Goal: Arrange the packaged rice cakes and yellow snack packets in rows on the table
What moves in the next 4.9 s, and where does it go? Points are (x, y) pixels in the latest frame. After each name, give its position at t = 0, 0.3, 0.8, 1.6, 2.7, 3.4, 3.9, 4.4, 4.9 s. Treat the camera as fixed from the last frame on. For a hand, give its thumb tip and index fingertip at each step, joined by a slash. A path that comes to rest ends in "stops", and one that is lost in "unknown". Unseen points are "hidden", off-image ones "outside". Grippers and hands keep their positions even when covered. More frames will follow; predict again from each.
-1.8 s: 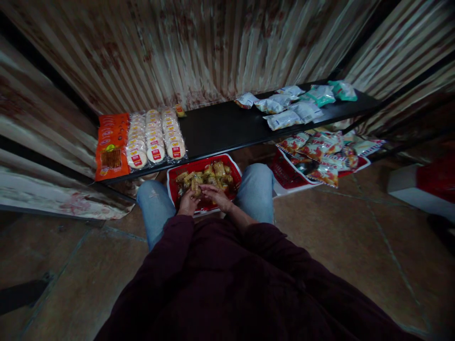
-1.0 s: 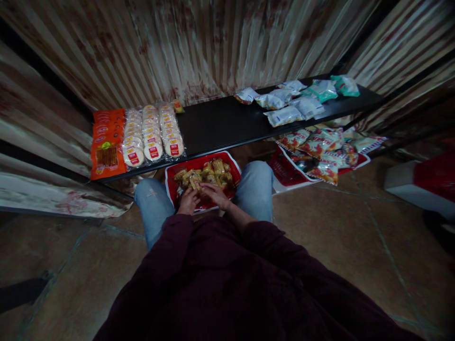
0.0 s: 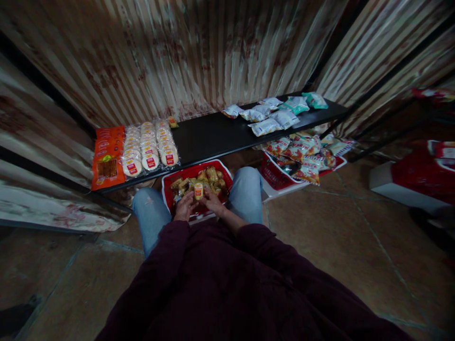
yellow snack packet: (198, 191) (199, 188) (201, 180) (195, 147) (186, 134) (178, 124) stops
left hand: (194, 199)/(194, 194) (197, 197)/(195, 192) (200, 191)/(198, 184) (198, 158)/(196, 152) (192, 141)/(196, 141) unknown
right hand: (199, 198)/(197, 191) (200, 194)/(199, 188) (204, 186)/(202, 180) (197, 152)/(196, 151) (194, 144)/(192, 142) (186, 132)/(184, 132) (183, 131)/(181, 130) (183, 132)/(180, 128) (187, 135)/(184, 131)

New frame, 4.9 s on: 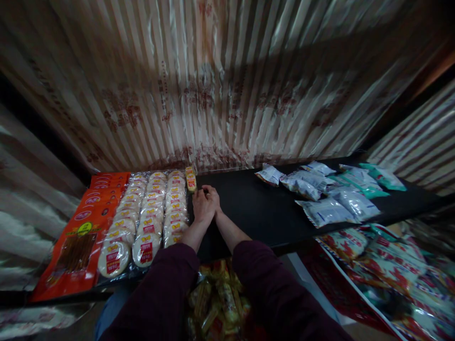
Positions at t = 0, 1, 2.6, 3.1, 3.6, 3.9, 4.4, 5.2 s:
left hand: (206, 195)/(206, 191) (197, 320)/(194, 290) (201, 314)/(199, 302) (185, 299)/(182, 303) (196, 312)/(195, 308) (199, 309)/(195, 302) (208, 316)/(203, 313) (205, 326)/(199, 301)
right hand: (204, 195)/(200, 188) (225, 305)/(221, 282) (220, 304)/(218, 291) (244, 281)/(245, 267) (210, 313)/(208, 284) (230, 295)/(226, 275) unknown

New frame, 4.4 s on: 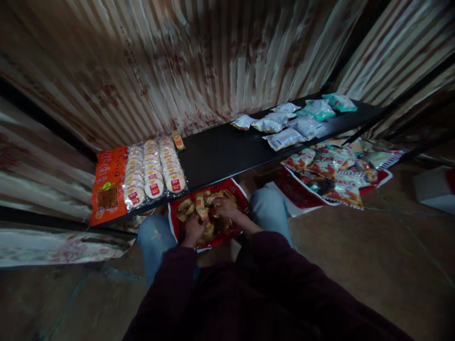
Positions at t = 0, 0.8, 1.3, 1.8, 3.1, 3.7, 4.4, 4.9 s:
yellow snack packet: hidden (201, 217) (203, 215) (204, 213) (203, 203) (206, 193) (200, 171) (197, 158)

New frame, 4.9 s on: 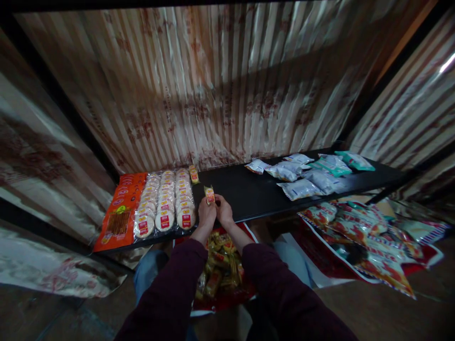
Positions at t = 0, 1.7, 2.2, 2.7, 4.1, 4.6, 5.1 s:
yellow snack packet: (210, 196) (196, 180) (195, 179) (195, 183) stops
yellow snack packet: hidden hidden hidden hidden (209, 251) (209, 262) (211, 261)
left hand: (210, 202)/(211, 199) (202, 186)/(203, 183) (201, 185)/(203, 183) (213, 201)/(215, 200) (208, 272)/(211, 256) (205, 270)/(206, 257) (205, 275)/(206, 260)
right hand: (213, 203)/(212, 197) (201, 187)/(198, 180) (202, 187)/(200, 180) (210, 203)/(204, 198) (214, 261)/(211, 247) (214, 266)/(211, 255) (215, 262)/(216, 251)

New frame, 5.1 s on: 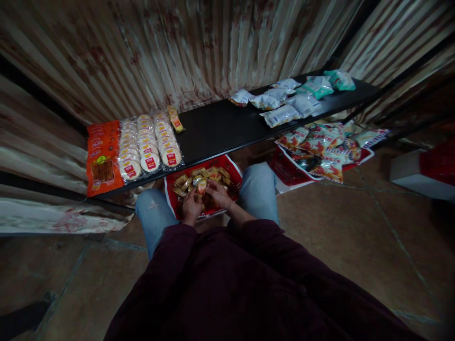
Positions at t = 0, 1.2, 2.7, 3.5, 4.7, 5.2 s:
yellow snack packet: (201, 189) (198, 186) (197, 186) (202, 185) (198, 142) (189, 130)
left hand: (198, 198)/(197, 189) (203, 195)/(199, 190) (199, 194)/(195, 186) (201, 194)/(200, 187) (199, 153)/(198, 143) (194, 134)/(193, 130)
right hand: (205, 189)/(205, 181) (204, 189)/(202, 185) (200, 192)/(198, 186) (205, 188)/(204, 183) (202, 150)/(202, 140) (194, 139)/(192, 130)

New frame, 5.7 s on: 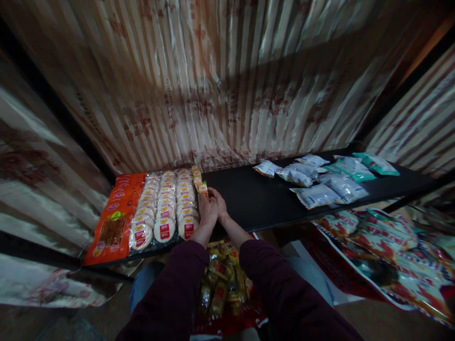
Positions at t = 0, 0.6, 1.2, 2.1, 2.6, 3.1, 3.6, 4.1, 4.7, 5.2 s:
right hand: (209, 200)/(207, 189) (208, 194)/(204, 189) (208, 192)/(205, 187) (208, 172)/(203, 173) unknown

